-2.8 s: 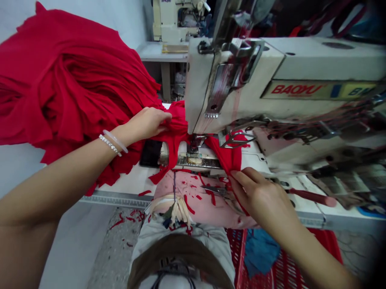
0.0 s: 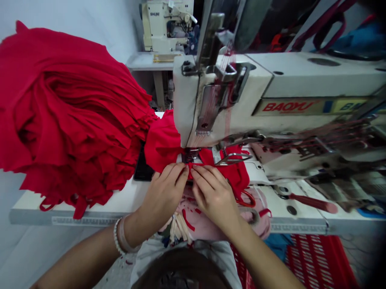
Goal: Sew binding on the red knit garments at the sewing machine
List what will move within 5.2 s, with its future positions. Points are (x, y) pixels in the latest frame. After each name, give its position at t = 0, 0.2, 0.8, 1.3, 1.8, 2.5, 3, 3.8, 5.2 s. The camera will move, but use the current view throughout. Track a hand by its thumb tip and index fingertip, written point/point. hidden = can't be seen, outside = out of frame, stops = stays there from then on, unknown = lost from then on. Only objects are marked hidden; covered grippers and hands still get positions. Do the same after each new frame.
left hand: (181, 180)/(188, 169) (181, 180)/(188, 169) (181, 180)/(188, 168) (180, 177)/(187, 168) (179, 173)/(188, 165) (171, 169)/(157, 160) (96, 159)/(110, 163) (178, 179)/(187, 170) (182, 177)/(188, 166)
right hand: (196, 181)/(191, 172) (200, 180)/(193, 171) (196, 182)/(191, 171) (194, 175)/(190, 164) (195, 171)/(189, 165) (228, 172)/(233, 167) (275, 200)/(280, 203) (199, 176)/(194, 171) (193, 174)/(189, 164)

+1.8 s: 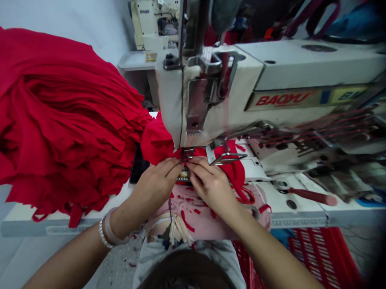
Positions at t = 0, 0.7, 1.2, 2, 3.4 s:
left hand: (175, 174)/(184, 165) (167, 170)/(152, 162) (85, 166)/(102, 168) (174, 181)/(183, 171) (178, 179)/(184, 166)
right hand: (192, 171)/(185, 165) (225, 171)/(230, 165) (274, 198)/(279, 200) (195, 176)/(190, 171) (189, 175)/(184, 165)

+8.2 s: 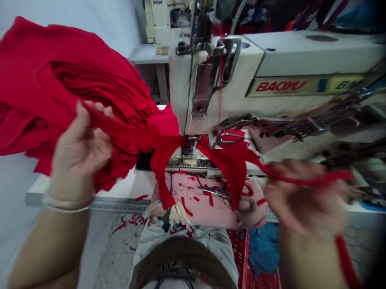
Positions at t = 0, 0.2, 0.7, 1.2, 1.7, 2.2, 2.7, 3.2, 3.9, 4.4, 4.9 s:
red knit garment: (164, 135) (163, 132) (164, 134) (165, 134) (164, 133) (164, 130) (165, 128) (166, 123) (165, 127) stops
left hand: (82, 109)/(109, 98) (185, 156)/(191, 151) (180, 168)/(186, 157) (180, 167)/(188, 157) (179, 165)/(186, 159) (175, 156)/(180, 151) (134, 160)/(132, 157) (91, 117)/(89, 118) (175, 167)/(187, 157) (181, 169)/(187, 158) (180, 168)/(189, 157)
right hand: (283, 183)/(246, 161) (194, 166)/(188, 159) (196, 169)/(190, 159) (196, 168)/(190, 158) (194, 162)/(188, 156) (195, 166)/(189, 158) (250, 174)/(254, 184) (282, 170)/(301, 169) (201, 171)/(195, 163) (194, 171)/(188, 160) (195, 169)/(189, 159)

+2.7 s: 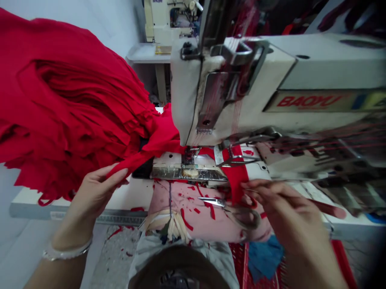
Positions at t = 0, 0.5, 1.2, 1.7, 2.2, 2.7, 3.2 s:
left hand: (129, 172)/(127, 167) (75, 129)/(74, 128) (174, 179)/(187, 168) (181, 182)/(188, 169) (179, 181)/(190, 168) (179, 178)/(189, 166) (180, 175)/(187, 165)
right hand: (257, 191)/(260, 200) (297, 192)/(319, 193) (202, 184)/(197, 176) (195, 184)/(189, 172) (196, 182)/(190, 170) (196, 179)/(190, 167) (195, 173)/(189, 164)

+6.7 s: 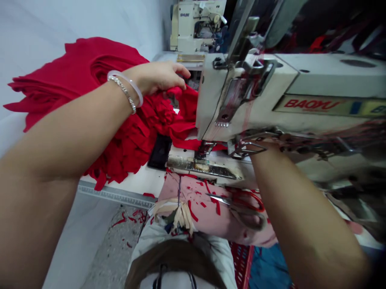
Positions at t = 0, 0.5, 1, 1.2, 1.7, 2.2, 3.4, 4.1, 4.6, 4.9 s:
red knit garment: hidden (179, 145) (181, 137) (185, 132) (181, 133) (178, 135) (179, 136) (177, 135) (179, 135) (179, 139)

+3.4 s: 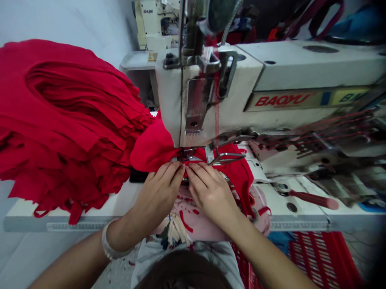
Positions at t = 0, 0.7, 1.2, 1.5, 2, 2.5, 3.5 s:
left hand: (175, 181)/(183, 167) (174, 175)/(182, 165) (174, 174)/(183, 165) (154, 175)/(143, 173) (108, 151)/(114, 148) (174, 181)/(182, 169) (177, 178)/(182, 167)
right hand: (192, 180)/(185, 169) (190, 172)/(183, 165) (190, 177)/(183, 168) (235, 192)/(240, 188) (200, 189)/(194, 185) (200, 179)/(193, 169) (190, 174)/(185, 164)

